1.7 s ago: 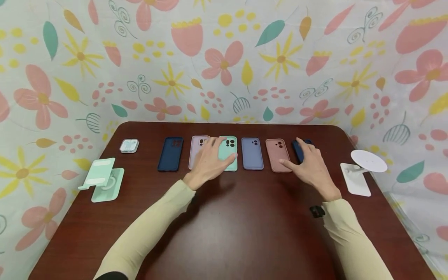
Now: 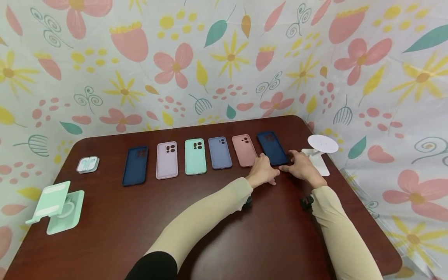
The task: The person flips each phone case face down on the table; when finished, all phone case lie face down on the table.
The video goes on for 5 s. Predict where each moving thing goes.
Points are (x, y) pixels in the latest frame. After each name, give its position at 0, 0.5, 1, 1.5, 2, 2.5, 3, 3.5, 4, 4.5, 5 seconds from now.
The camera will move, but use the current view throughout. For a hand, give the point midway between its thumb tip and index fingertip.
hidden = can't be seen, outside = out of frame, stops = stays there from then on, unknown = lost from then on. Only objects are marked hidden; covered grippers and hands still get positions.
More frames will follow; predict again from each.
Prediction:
left hand: (279, 163) (281, 163) (279, 160) (276, 157) (282, 156) (291, 161) (291, 160) (287, 158) (282, 154) (277, 149) (277, 153)
right hand: (292, 159) (291, 158) (290, 157) (291, 158) (294, 157) (295, 156) (292, 155) (287, 160) (283, 162) (286, 162) (291, 161)

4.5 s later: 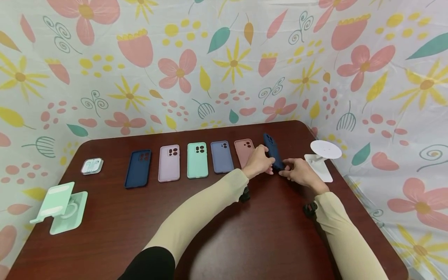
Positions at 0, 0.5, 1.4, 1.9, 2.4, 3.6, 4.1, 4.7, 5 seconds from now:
left hand: (279, 154) (279, 158) (284, 168) (286, 165) (273, 165) (254, 172) (249, 164) (252, 163) (254, 162)
right hand: (288, 167) (293, 166) (297, 165) (295, 161) (279, 162) (263, 165) (263, 164) stops

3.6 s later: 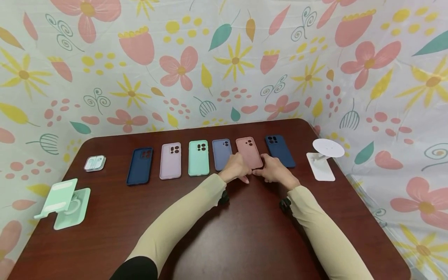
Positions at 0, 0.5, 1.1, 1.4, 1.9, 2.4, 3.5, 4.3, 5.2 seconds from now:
left hand: (255, 171) (250, 162) (253, 161) (256, 160) (259, 158) (265, 162) (265, 163) (256, 153) (253, 157)

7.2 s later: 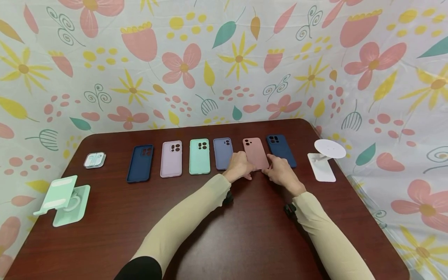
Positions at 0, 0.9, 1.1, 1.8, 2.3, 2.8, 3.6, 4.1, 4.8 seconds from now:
left hand: (260, 169) (240, 160) (233, 161) (229, 169) (230, 168) (230, 169) (240, 160) (241, 161) (237, 158)
right hand: (273, 162) (254, 160) (249, 161) (241, 164) (240, 163) (240, 163) (242, 159) (242, 159) (237, 159)

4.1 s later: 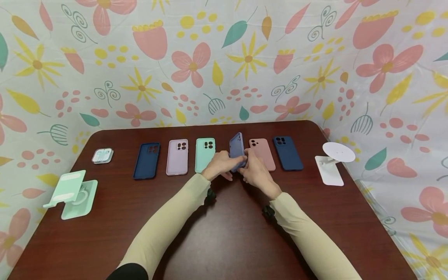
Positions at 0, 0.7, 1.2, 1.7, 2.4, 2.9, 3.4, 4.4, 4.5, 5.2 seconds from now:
left hand: (248, 162) (243, 158) (237, 154) (234, 156) (234, 161) (237, 164) (238, 166) (214, 158) (211, 160) (208, 170)
right hand: (248, 159) (243, 160) (241, 163) (243, 166) (248, 165) (250, 165) (252, 164) (230, 167) (227, 167) (219, 167)

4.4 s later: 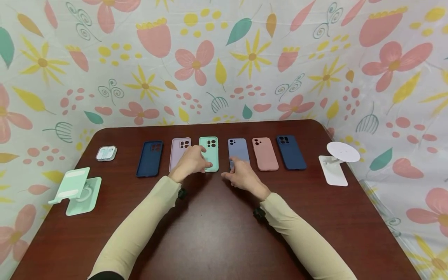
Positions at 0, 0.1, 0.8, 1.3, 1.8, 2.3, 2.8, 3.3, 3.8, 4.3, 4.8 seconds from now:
left hand: (216, 157) (213, 159) (210, 168) (212, 168) (215, 167) (219, 160) (222, 158) (219, 159) (214, 154) (209, 154) (208, 157)
right hand: (233, 165) (230, 166) (222, 166) (221, 165) (223, 164) (223, 160) (222, 159) (220, 161) (216, 165) (216, 167) (217, 169)

